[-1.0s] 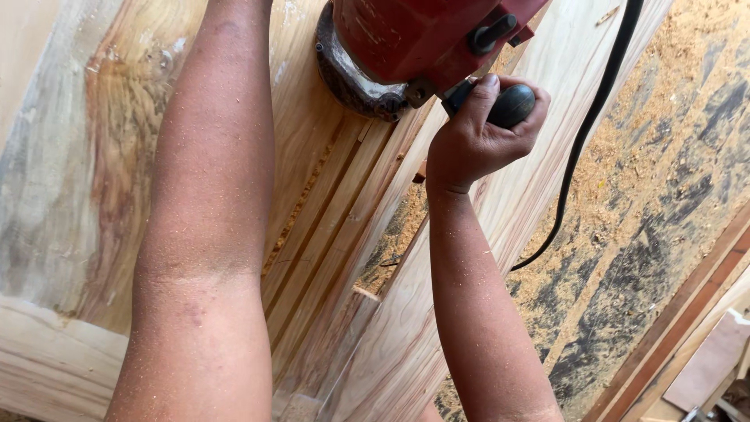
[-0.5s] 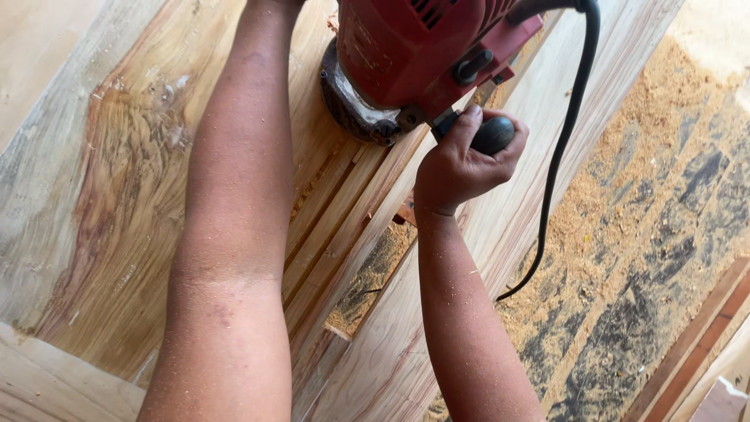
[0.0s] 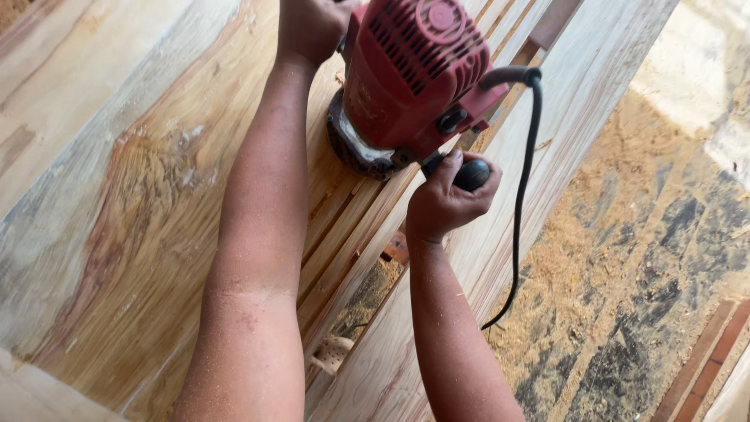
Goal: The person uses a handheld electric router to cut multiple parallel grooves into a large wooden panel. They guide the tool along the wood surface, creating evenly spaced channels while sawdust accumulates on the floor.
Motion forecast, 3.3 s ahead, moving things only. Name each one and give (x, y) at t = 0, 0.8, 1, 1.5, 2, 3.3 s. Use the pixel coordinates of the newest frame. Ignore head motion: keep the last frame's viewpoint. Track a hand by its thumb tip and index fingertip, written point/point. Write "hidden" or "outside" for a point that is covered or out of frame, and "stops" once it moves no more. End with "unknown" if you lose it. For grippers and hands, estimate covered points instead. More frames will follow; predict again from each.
red electric router: (404, 84) (428, 52) (433, 53) (444, 27) (468, 2) outside
right hand: (460, 152)/(464, 159) (478, 122)/(482, 129) (482, 116)/(486, 123) (500, 92)/(507, 95) (517, 66)/(520, 72) outside/(570, 1)

